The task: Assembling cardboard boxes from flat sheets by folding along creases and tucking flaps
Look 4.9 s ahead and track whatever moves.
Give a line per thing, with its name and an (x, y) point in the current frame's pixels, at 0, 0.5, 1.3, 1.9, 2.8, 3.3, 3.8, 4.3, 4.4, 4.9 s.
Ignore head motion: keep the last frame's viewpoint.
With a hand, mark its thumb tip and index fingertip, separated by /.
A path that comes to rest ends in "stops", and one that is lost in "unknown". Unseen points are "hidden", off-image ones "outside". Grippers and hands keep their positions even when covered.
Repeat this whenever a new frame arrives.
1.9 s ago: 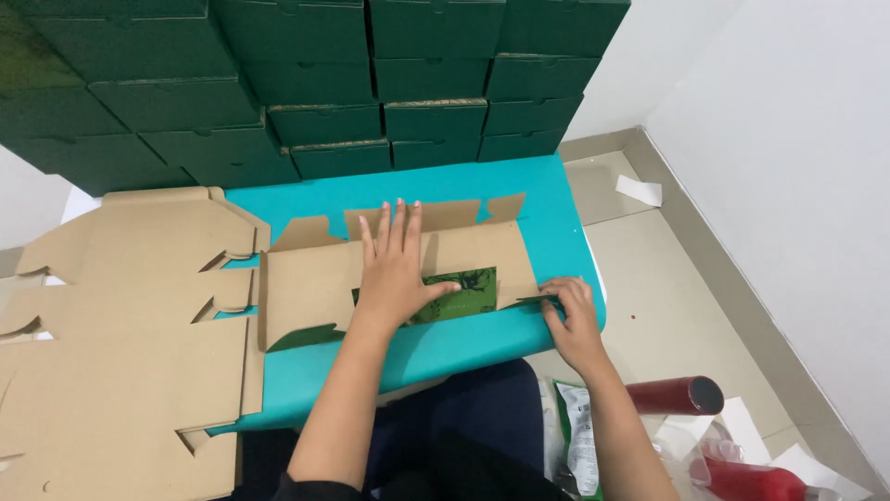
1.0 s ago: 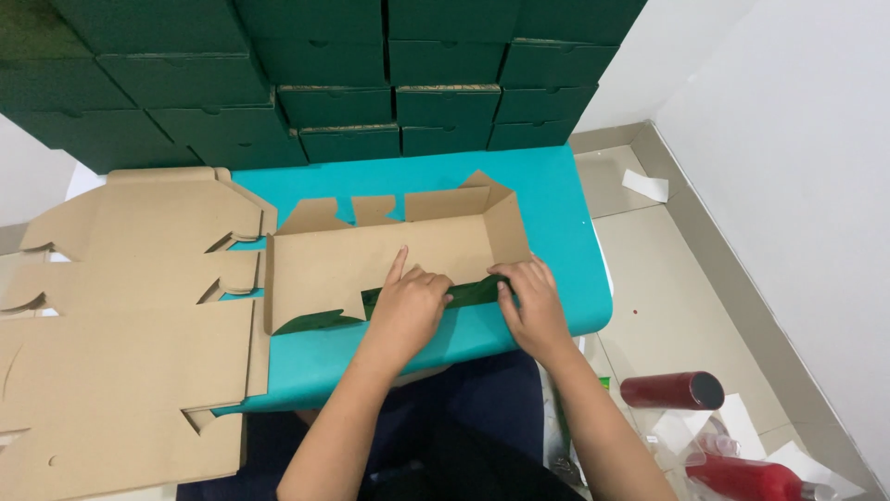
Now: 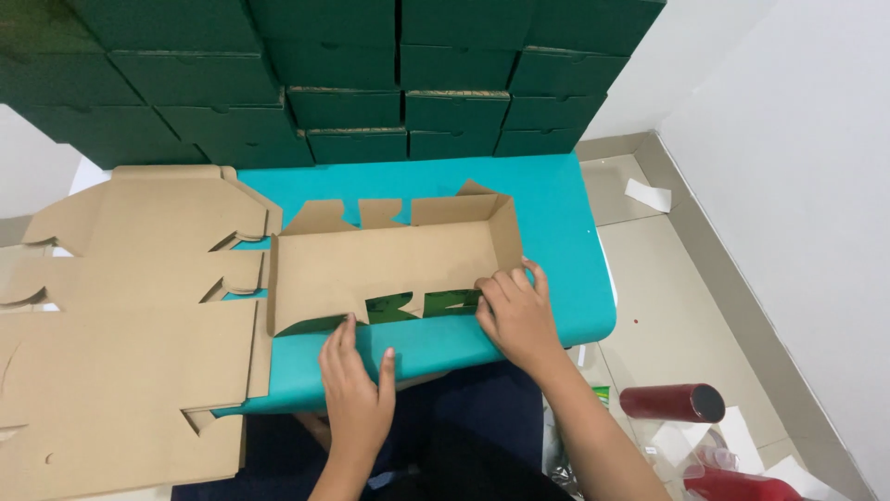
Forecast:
green and tan floral cardboard box: (398, 262) (400, 262) (406, 259) (419, 255) (439, 259) (430, 239) (458, 250) stops
left hand: (390, 352)/(352, 317) (398, 321)/(399, 315) (414, 311)/(417, 312) (459, 300)/(461, 299) (398, 312)/(398, 283) (422, 336)/(439, 296) (428, 315)/(436, 297) (432, 322)/(438, 298) (440, 326)/(437, 297) (426, 312)/(409, 310)
right hand: (484, 294)/(480, 290) (483, 294)/(479, 290) (481, 295)/(479, 293) (483, 297)/(483, 296) (525, 294)/(508, 297) (479, 299)/(473, 280) (473, 305)/(467, 295) (451, 308)/(456, 309) stops

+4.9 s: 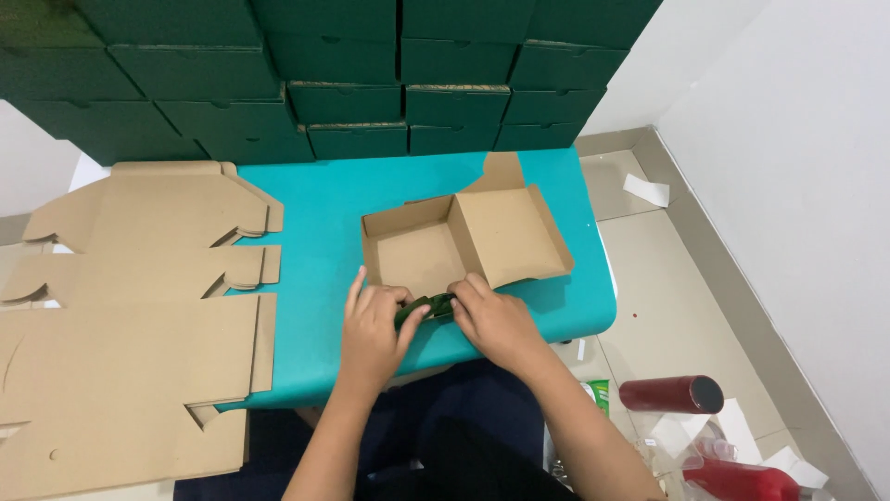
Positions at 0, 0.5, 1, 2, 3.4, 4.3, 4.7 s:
green and tan floral cardboard box: (460, 244) (460, 242) (463, 257) (417, 179) (419, 192) (415, 200) (416, 203)
left hand: (427, 306)/(410, 305) (439, 318)/(424, 284) (416, 336)/(378, 272) (370, 151)/(345, 114) (365, 161)/(360, 152) (348, 160)/(359, 153) (360, 174)/(360, 157)
right hand: (451, 302)/(456, 304) (454, 307)/(454, 304) (472, 316)/(481, 320) (452, 139)/(455, 94) (461, 192)/(460, 129) stops

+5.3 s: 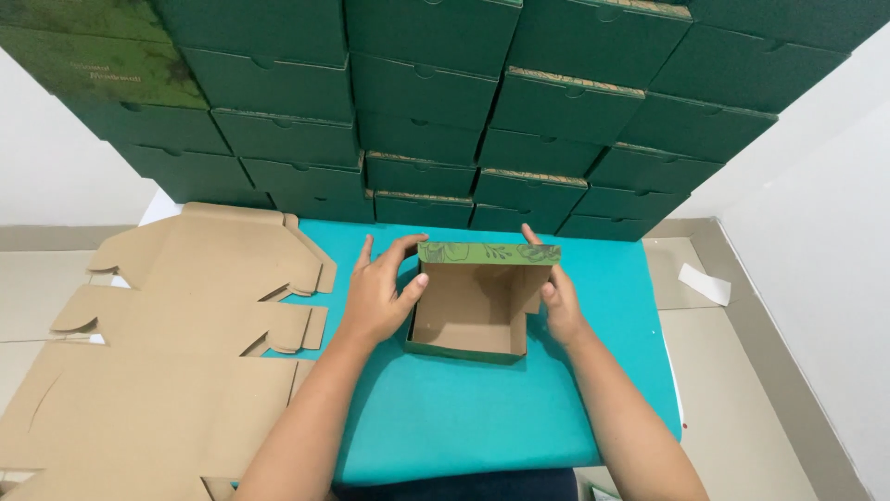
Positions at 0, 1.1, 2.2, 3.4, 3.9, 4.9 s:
green and tan floral cardboard box: (477, 301) (475, 299) (475, 300) (481, 283) (474, 271) (476, 272)
left hand: (429, 273)/(429, 239) (431, 273)/(431, 240) (431, 275)/(429, 241) (428, 279)/(437, 233) (447, 303)/(450, 257) (462, 316)/(469, 287)
right hand: (546, 284)/(526, 230) (544, 279)/(518, 244) (548, 275)/(527, 236) (528, 276)/(515, 241) (518, 296)/(501, 255) (507, 291)/(525, 224)

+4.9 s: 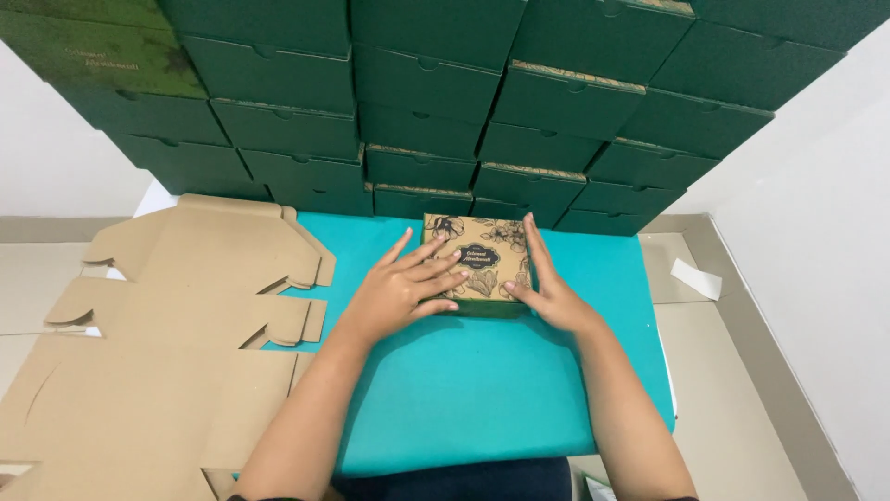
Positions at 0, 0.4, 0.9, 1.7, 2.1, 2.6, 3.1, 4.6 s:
green and tan floral cardboard box: (476, 264) (474, 268) (403, 294) outside outside outside outside hidden
flat die-cut cardboard sheet with green printed side: (168, 351) (168, 351) (168, 351) (168, 351) (168, 351) (168, 351) (174, 387) (459, 359)
left hand: (461, 308)/(469, 278) (414, 231)/(410, 210) (382, 409)/(325, 327) outside outside outside outside (402, 487)/(422, 464)
right hand: (506, 283)/(524, 217) (530, 281)/(536, 240) (457, 373)/(483, 301) outside (135, 126)/(92, 26) outside outside (570, 461)/(574, 460)

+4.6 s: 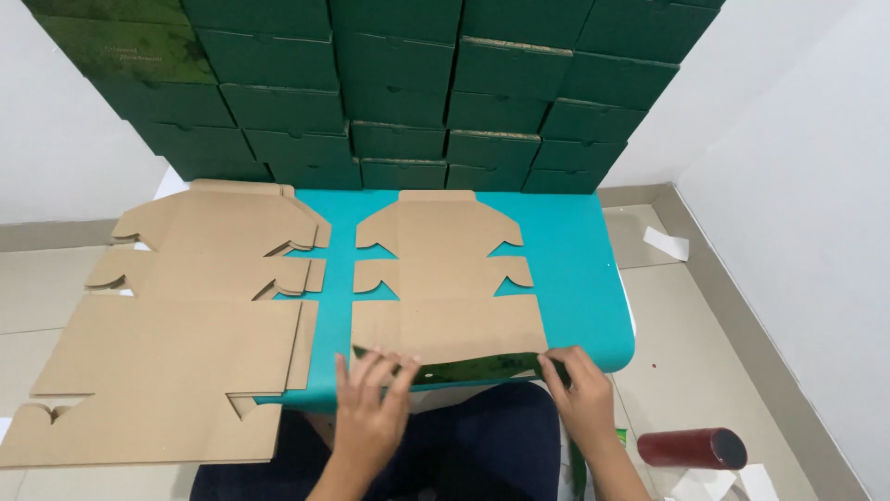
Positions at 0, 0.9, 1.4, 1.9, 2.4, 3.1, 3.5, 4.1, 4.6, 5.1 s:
left hand: (401, 383)/(416, 362) (470, 438)/(452, 359) (436, 393)/(450, 357) (430, 384)/(450, 358) (392, 381)/(419, 362) (473, 414)/(463, 347) (473, 410)/(469, 353) (461, 403)/(438, 348) (420, 401)/(404, 349) (402, 354)/(361, 311)
right hand: (541, 361)/(544, 361) (498, 381)/(483, 357) (471, 381)/(455, 358) (472, 382)/(458, 359) (481, 379)/(460, 357) (471, 286)/(462, 271) (472, 364)/(465, 344) (471, 363)/(465, 347) (418, 368)/(411, 352) (507, 368)/(533, 326)

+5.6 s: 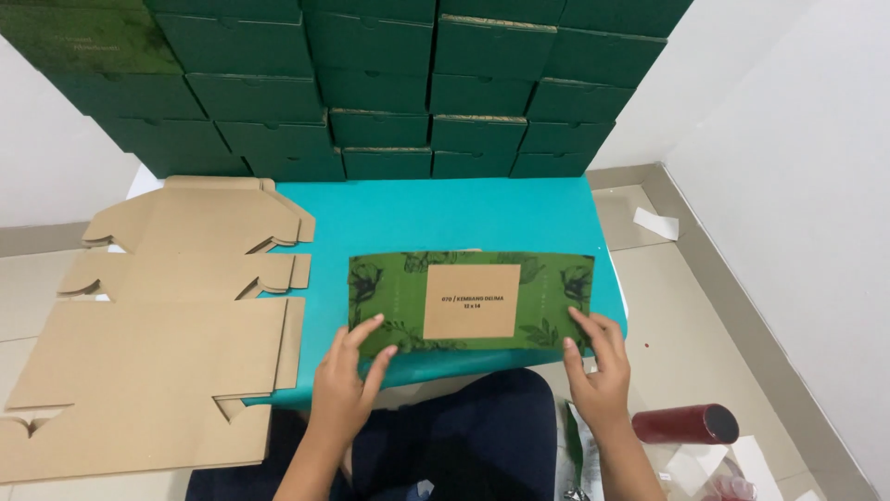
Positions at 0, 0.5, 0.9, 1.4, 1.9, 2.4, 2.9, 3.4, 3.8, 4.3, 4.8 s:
flat die-cut cardboard sheet with green printed side: (470, 301) (447, 262) (445, 265) (446, 265) (448, 262) (545, 194) (466, 281) (455, 281) stops
left hand: (392, 356)/(381, 322) (422, 320)/(395, 291) (454, 376)/(430, 327) (457, 387)/(429, 327) (430, 396)/(403, 332) (430, 393)/(404, 333) (358, 366)/(370, 337) (340, 331)/(304, 303) (349, 364)/(347, 330) (358, 367)/(348, 332) (359, 371)/(366, 329)
right hand: (571, 341)/(573, 312) (463, 356)/(471, 315) (438, 346)/(434, 325) (519, 334)/(511, 324) (525, 238)/(519, 234) (596, 284)/(585, 267) (410, 389)/(411, 332) (366, 385)/(368, 336) (363, 380)/(367, 328) (369, 399)/(375, 331) (442, 371)/(422, 333)

